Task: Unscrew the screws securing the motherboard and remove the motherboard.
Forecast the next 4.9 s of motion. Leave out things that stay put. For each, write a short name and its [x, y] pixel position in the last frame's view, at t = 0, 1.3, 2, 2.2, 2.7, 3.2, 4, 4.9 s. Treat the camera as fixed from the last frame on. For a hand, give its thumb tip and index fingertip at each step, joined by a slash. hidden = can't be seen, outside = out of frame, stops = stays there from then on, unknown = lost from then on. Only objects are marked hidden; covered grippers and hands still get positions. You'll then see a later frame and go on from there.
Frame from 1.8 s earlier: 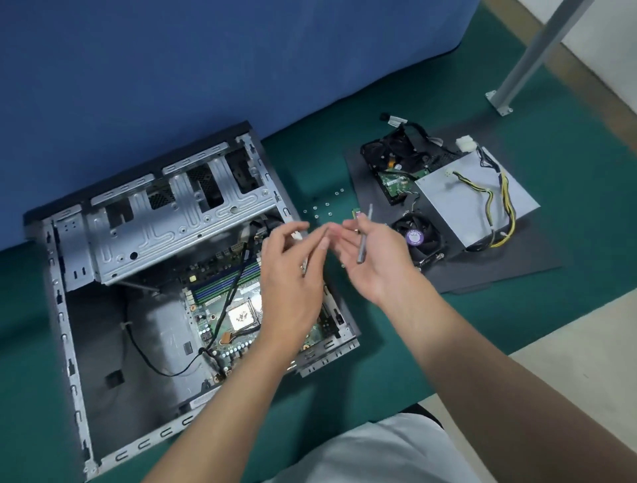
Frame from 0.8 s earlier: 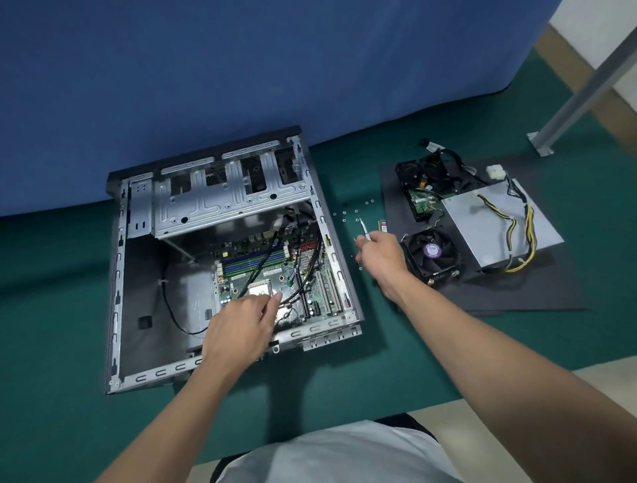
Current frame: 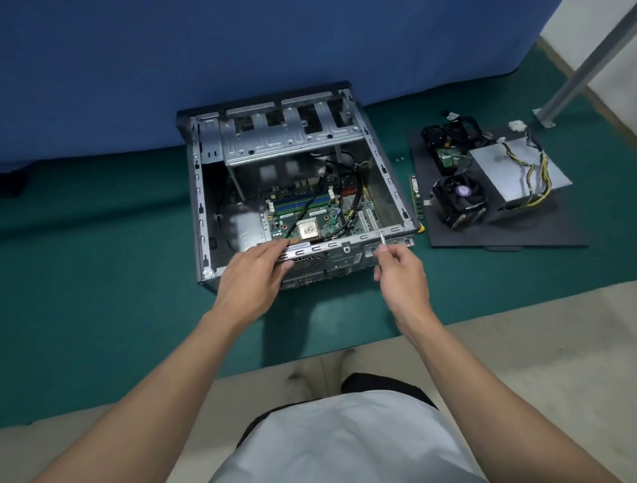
slim silver screwdriver: [383, 242] [310, 301] [306, 301] [307, 302] [308, 316] [305, 306] stops
left hand: [290, 261]/[285, 239] [304, 291]/[309, 286] [303, 286]/[305, 286] [303, 285]/[305, 288] [309, 287]/[308, 286] [309, 288]/[307, 286] [313, 291]/[310, 288] [316, 291]/[310, 291]
right hand: [383, 243]/[373, 256] [310, 296]/[304, 304] [303, 295]/[295, 302] [303, 296]/[300, 302] [302, 300]/[298, 307] [304, 316]/[303, 317] [306, 321]/[304, 327] [309, 321]/[308, 322]

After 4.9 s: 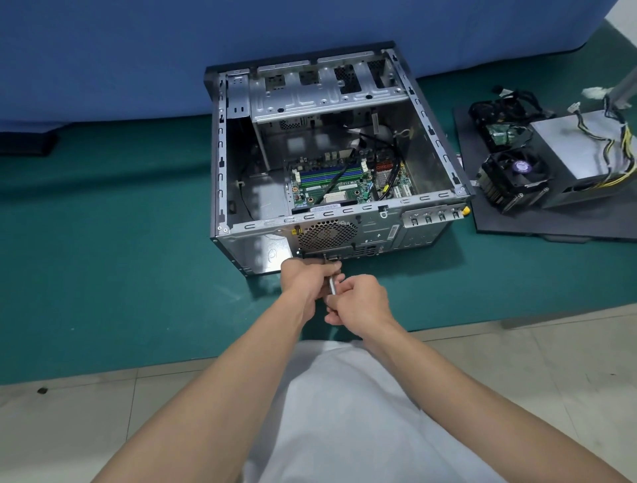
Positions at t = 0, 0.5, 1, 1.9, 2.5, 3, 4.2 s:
slim silver screwdriver: [331, 284] [329, 284] [327, 288] [330, 283] [380, 279] [464, 228] hidden
left hand: [341, 267]/[334, 268] [335, 270]/[335, 270] [331, 266]/[333, 267] [335, 265]/[333, 270] [349, 250]/[334, 271] [392, 184]/[374, 213] [268, 192]/[269, 201]
right hand: [332, 300]/[331, 299] [329, 304]/[322, 302] [327, 297]/[319, 296] [327, 299]/[322, 296] [386, 295]/[383, 291] [468, 238]/[467, 239] [307, 221]/[301, 228]

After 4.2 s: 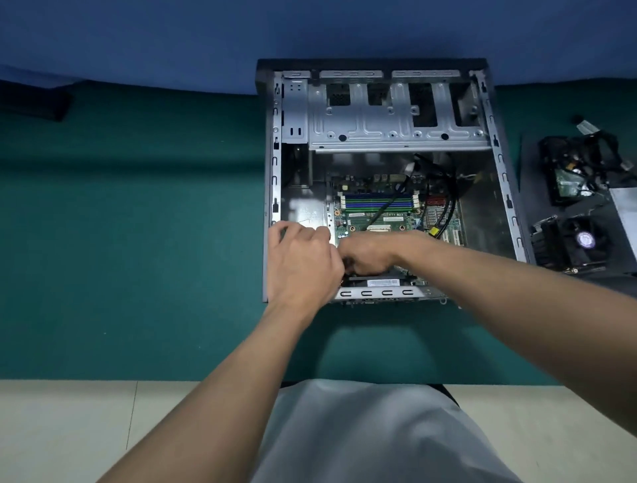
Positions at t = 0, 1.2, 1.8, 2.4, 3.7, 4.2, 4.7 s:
short black cable with connector: hidden [340, 254] [371, 221] [364, 226] hidden hidden [321, 266]
green motherboard: [396, 223] [396, 223] [396, 223] [396, 223] [396, 223] [396, 223] [397, 240]
left hand: [322, 245]/[320, 252] [321, 238]/[320, 252] [376, 202]/[376, 196] [363, 205]/[352, 216] [541, 221]/[523, 187] [418, 225]/[397, 214] [338, 216]/[336, 190]
right hand: [351, 265]/[349, 282] [353, 254]/[351, 257] [386, 224]/[382, 225] [383, 232]/[374, 230] [504, 248]/[496, 254] [541, 194]/[532, 199] [431, 213]/[423, 193]

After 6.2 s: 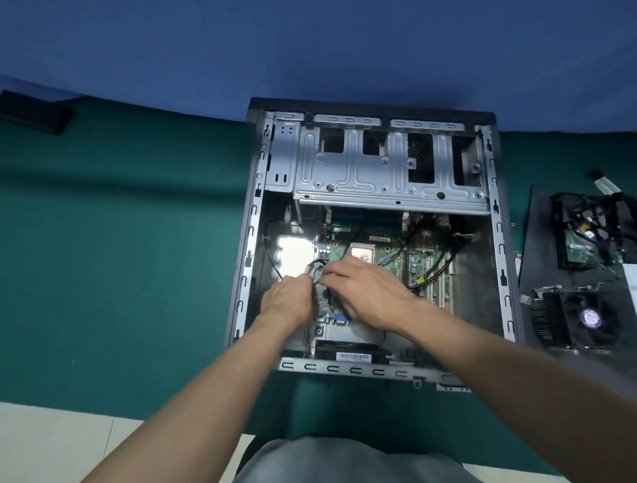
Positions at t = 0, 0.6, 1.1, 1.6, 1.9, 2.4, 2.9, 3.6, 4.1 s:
short black cable with connector: hidden [334, 271] [338, 263] [332, 264] [335, 260] [379, 324] [574, 263] [500, 294] [521, 305]
left hand: [315, 306]/[310, 299] [302, 305]/[300, 308] [321, 311]/[303, 308] [309, 308]/[302, 306] [311, 307]/[302, 305] [318, 293]/[312, 264] [351, 313]/[337, 296] [350, 313]/[338, 300] [357, 307]/[342, 287]
right hand: [334, 290]/[317, 277] [335, 298]/[349, 301] [330, 300]/[344, 307] [338, 300]/[349, 314] [337, 288]/[349, 300] [359, 298]/[382, 313] [563, 273]/[558, 266] [497, 316]/[491, 305] [435, 297]/[420, 281]

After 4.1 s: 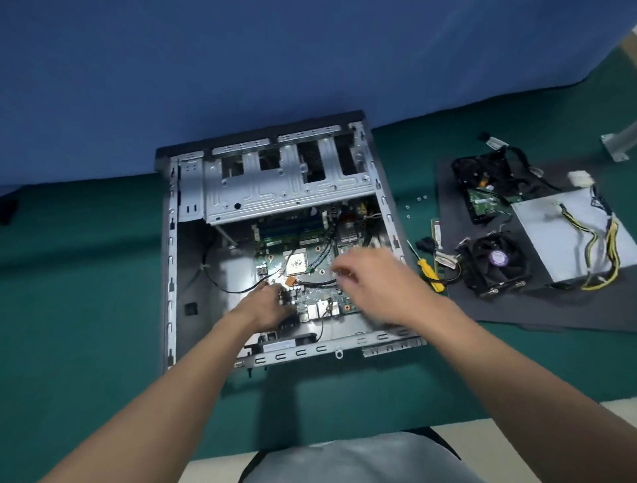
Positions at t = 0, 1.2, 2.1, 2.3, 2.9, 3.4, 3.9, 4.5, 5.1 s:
green motherboard: [314, 269] [308, 269] [287, 286] [276, 298] [354, 293] [484, 256] [580, 197] [587, 233] [592, 232]
left hand: [297, 305]/[285, 292] [262, 291]/[241, 259] [187, 234]/[204, 250] [167, 212]/[180, 242] [111, 100]/[150, 160] unknown
right hand: [340, 274]/[327, 264] [318, 299]/[323, 311] [268, 250]/[276, 264] [252, 231]/[278, 257] [320, 152]/[327, 188] [530, 104]/[500, 162] [619, 202]/[611, 161] [559, 273]/[561, 244] [538, 275]/[545, 246]

